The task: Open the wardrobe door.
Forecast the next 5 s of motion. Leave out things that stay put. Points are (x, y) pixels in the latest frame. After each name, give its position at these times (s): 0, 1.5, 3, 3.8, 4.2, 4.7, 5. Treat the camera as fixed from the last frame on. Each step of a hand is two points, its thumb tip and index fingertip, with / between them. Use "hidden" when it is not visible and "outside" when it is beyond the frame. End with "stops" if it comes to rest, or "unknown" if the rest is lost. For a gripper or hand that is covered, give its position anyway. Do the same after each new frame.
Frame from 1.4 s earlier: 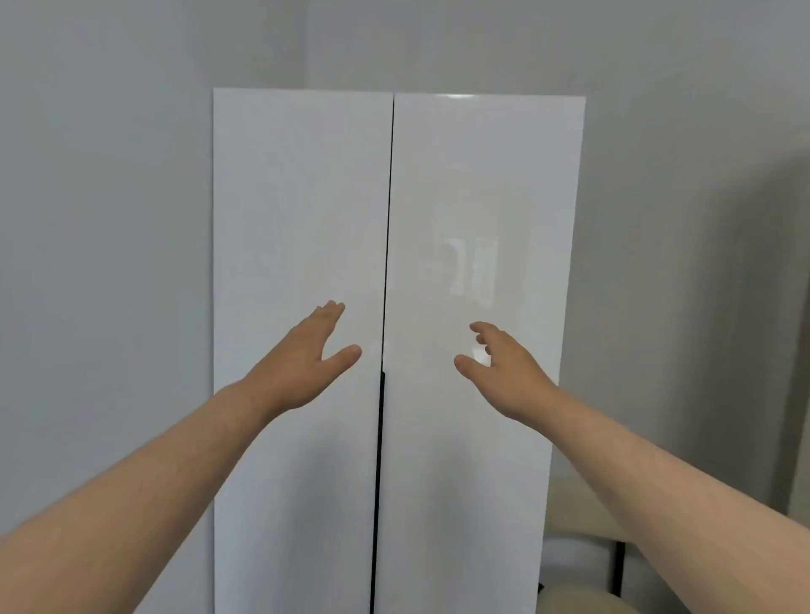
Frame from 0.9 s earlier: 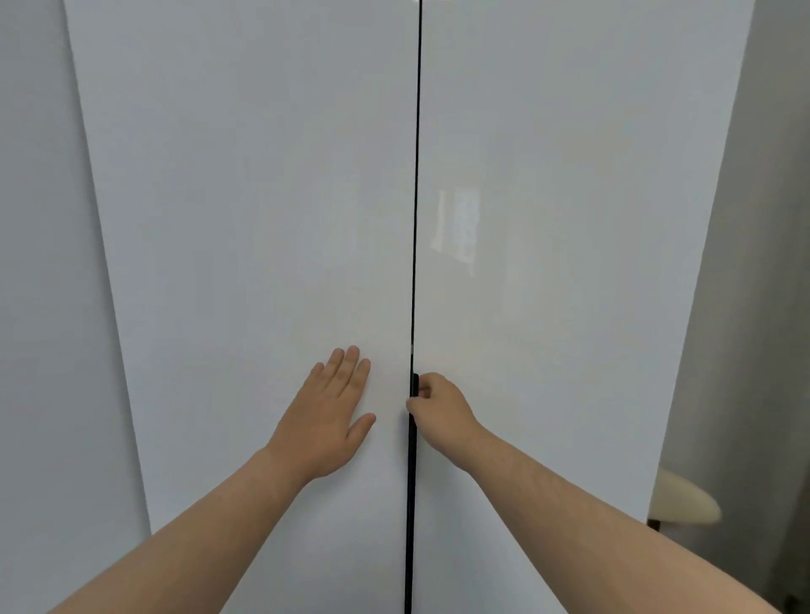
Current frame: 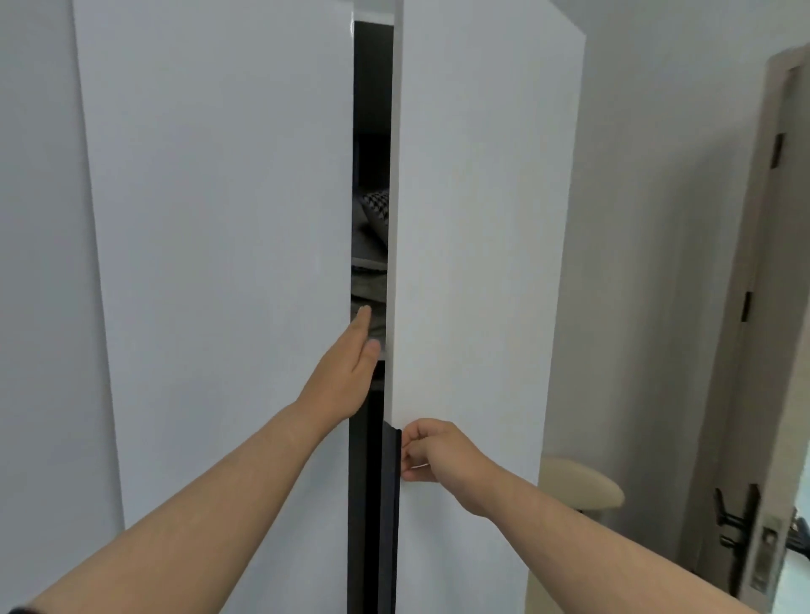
white wardrobe door with black handle: (475, 329) (646, 344) (614, 223) stops
plain white wardrobe door: (228, 329) (228, 329) (232, 251) (199, 219) (94, 199) outside outside
left hand: (373, 339)/(366, 306) (705, 345)/(652, 257) (347, 340)/(316, 281) (285, 364)/(233, 286) (176, 389)/(151, 298) (1, 354)/outside outside
right hand: (415, 457)/(399, 453) outside (376, 366)/(375, 340) (331, 249)/(299, 251) (207, 179)/(129, 195) (8, 120)/outside outside

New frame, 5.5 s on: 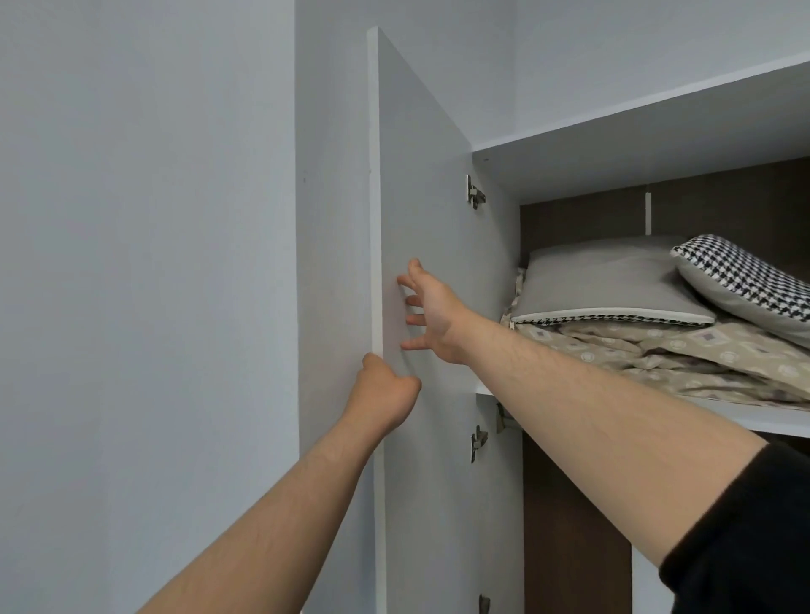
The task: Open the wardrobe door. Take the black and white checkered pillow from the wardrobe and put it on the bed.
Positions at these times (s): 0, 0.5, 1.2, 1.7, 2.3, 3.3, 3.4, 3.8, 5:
plain white wardrobe door: (425, 354) (444, 336) (444, 336) hidden hidden hidden hidden hidden hidden
black and white checkered pillow: (757, 286) (757, 286) (757, 286) (757, 286) (763, 302) (739, 286) (740, 286) (776, 309) hidden
left hand: (412, 382)/(394, 370) (489, 296)/(461, 262) (656, 276)/(632, 254) (765, 239)/(742, 214) (741, 273)/(684, 271) (692, 260)/(665, 267) (683, 268)/(657, 275) (688, 293)/(657, 302) unknown
right hand: (410, 262)/(396, 280) (589, 261)/(577, 257) outside outside outside outside outside outside unknown

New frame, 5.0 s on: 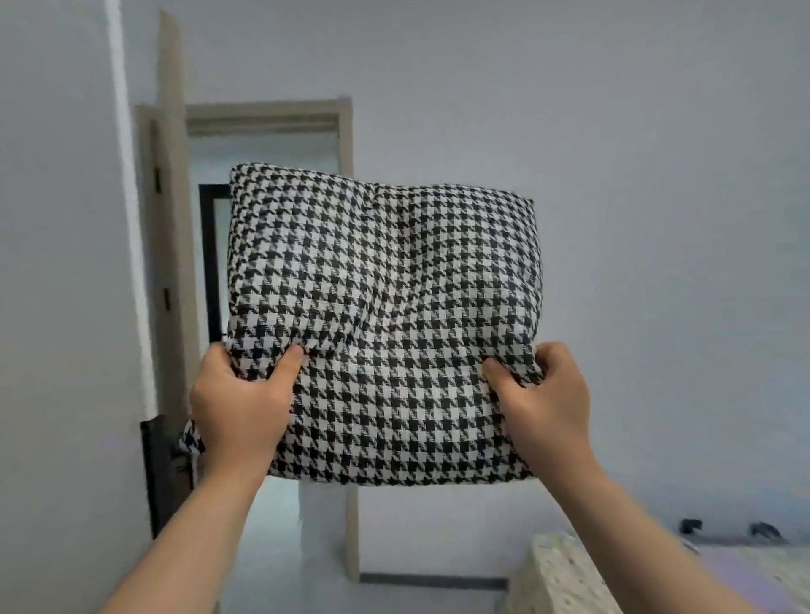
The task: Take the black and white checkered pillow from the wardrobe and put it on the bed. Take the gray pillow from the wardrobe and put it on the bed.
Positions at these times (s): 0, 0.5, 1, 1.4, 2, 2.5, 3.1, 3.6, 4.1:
black and white checkered pillow: (383, 332) (747, 472) outside outside outside outside outside outside hidden
left hand: (298, 345)/(261, 345) (620, 438)/(593, 433) (804, 529)/(772, 516) outside outside outside outside outside (728, 426)/(717, 403)
right hand: (485, 359)/(513, 361) outside outside outside outside outside outside outside outside

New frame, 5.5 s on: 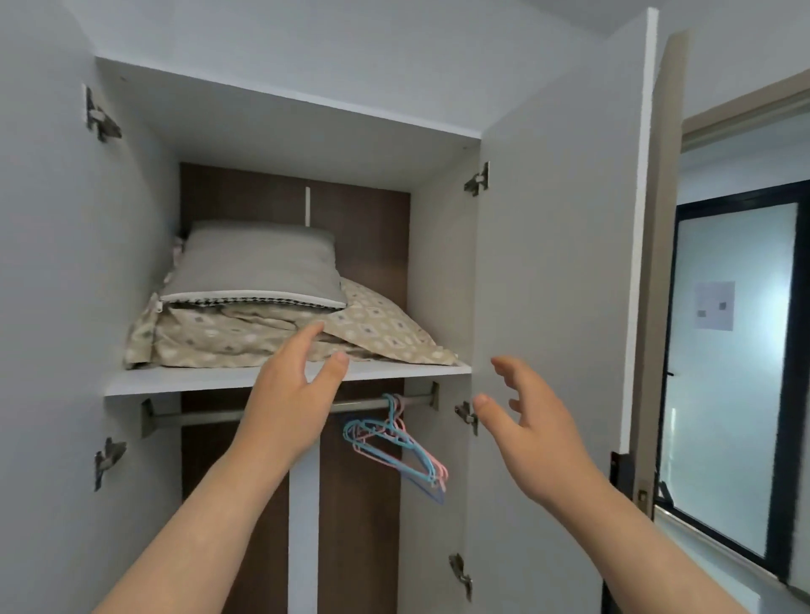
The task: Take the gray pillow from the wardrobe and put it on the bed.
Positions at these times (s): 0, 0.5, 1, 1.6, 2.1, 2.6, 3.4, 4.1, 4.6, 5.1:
gray pillow: (257, 266) (257, 266) (257, 266) (258, 264) (257, 275) (262, 263) (339, 294) (356, 377) (487, 464) hidden
left hand: (340, 346)/(324, 312) (278, 294)/(258, 271) (226, 254)/(205, 243) (214, 245)/(194, 251) (220, 260)/(192, 270) (213, 248)/(200, 258) (274, 271)/(262, 283) (259, 350)/(248, 368) (358, 415)/(338, 444) outside
right hand: (478, 390)/(486, 348) (379, 310)/(385, 287) (306, 276)/(318, 262) (294, 246)/(314, 258) (288, 266)/(312, 276) (296, 253)/(313, 259) (388, 278)/(404, 285) (421, 352)/(444, 361) (605, 459)/(657, 489) unknown

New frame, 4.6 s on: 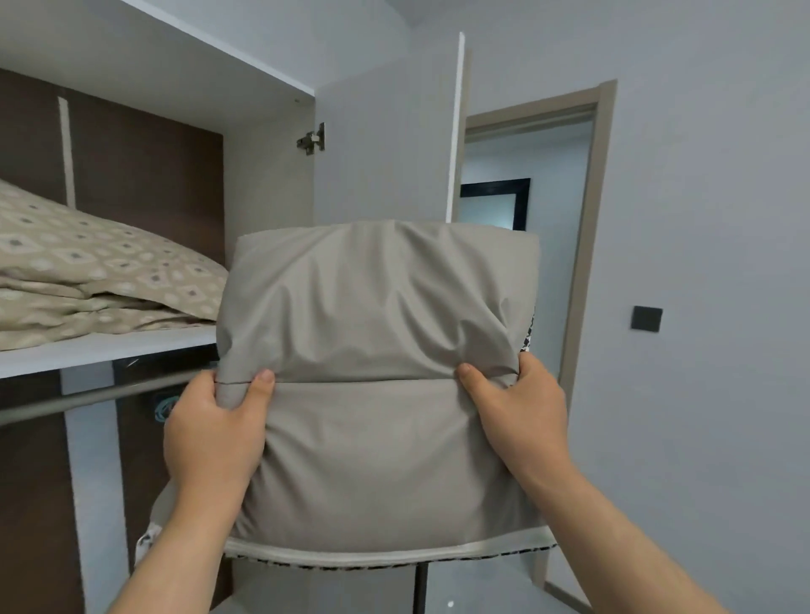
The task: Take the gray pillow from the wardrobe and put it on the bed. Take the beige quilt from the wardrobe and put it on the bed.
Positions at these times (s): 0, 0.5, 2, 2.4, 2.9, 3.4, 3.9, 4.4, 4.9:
gray pillow: (373, 390) (757, 533) hidden hidden hidden hidden hidden hidden hidden
left hand: (269, 367)/(248, 398) (642, 472)/(612, 502) outside outside outside unknown
right hand: (464, 361)/(489, 374) outside unknown

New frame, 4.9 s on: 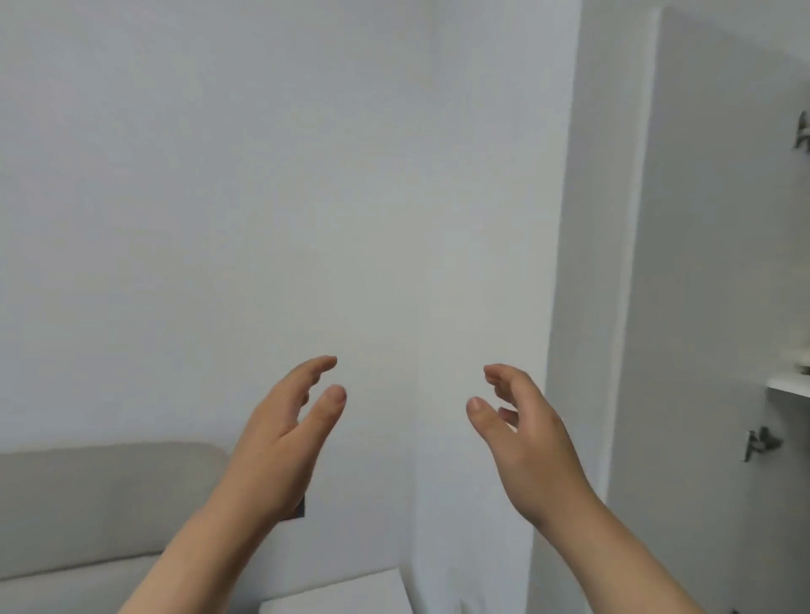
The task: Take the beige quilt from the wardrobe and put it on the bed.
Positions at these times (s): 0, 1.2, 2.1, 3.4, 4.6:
left hand: (330, 392)/(335, 348) outside outside outside outside
right hand: (472, 396)/(481, 360) outside outside outside unknown

